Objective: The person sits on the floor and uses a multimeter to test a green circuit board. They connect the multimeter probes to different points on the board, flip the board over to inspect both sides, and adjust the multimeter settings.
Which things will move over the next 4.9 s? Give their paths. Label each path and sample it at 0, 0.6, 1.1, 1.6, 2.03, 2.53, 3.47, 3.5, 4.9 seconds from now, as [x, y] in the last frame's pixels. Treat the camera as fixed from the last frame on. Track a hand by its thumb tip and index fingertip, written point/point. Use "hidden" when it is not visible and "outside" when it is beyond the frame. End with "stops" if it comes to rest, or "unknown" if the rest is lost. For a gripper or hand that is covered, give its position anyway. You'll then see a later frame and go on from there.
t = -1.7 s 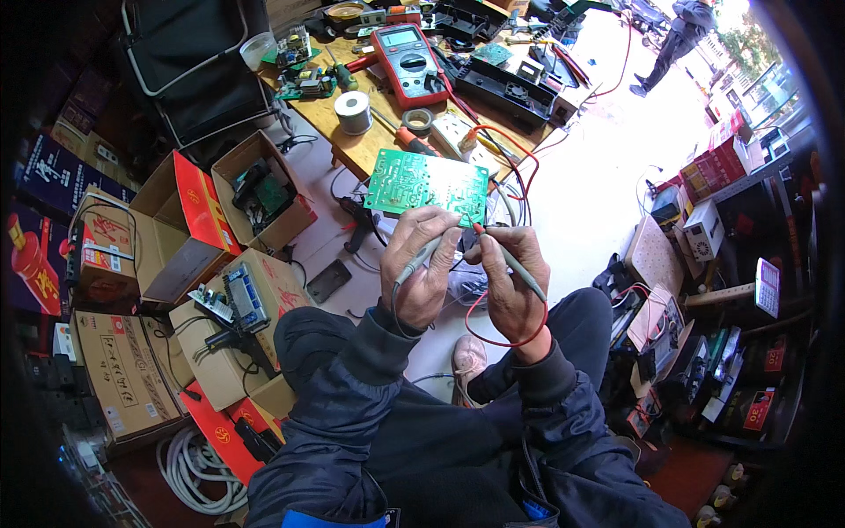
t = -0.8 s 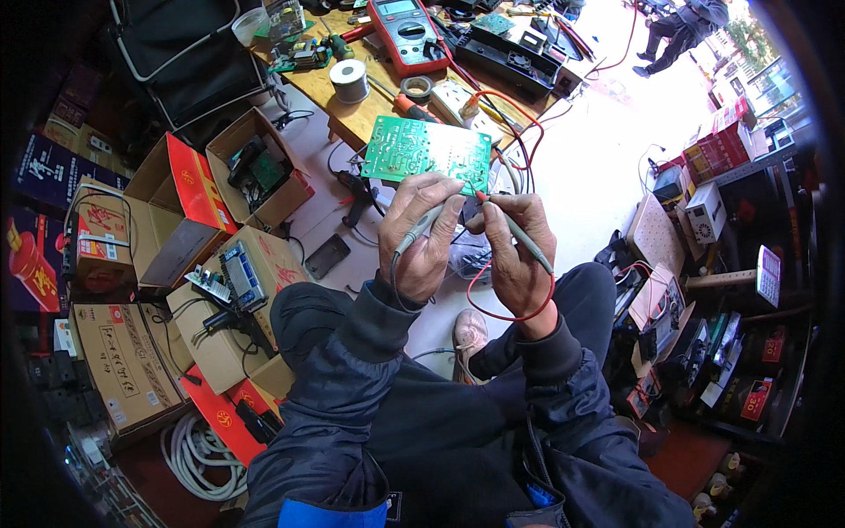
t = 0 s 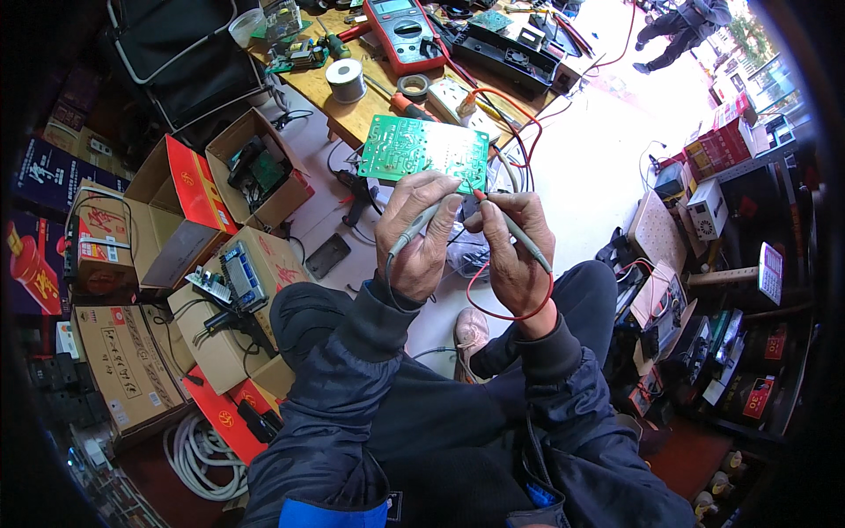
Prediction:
grey multimeter probe with black tip: [416, 226] [416, 228] [415, 228] [422, 230] [438, 247] [453, 258] stops
grey multimeter probe with red tip: [513, 228] [513, 227] [517, 226] [523, 225] [545, 214] [541, 218] [524, 210] stops
left hand: [456, 202]/[455, 182] [456, 203]/[455, 182] [455, 204]/[454, 184] [458, 205]/[459, 186] [466, 218]/[468, 192] [473, 228]/[482, 204] [465, 238]/[479, 214] [465, 238]/[478, 214] [469, 231]/[479, 216]

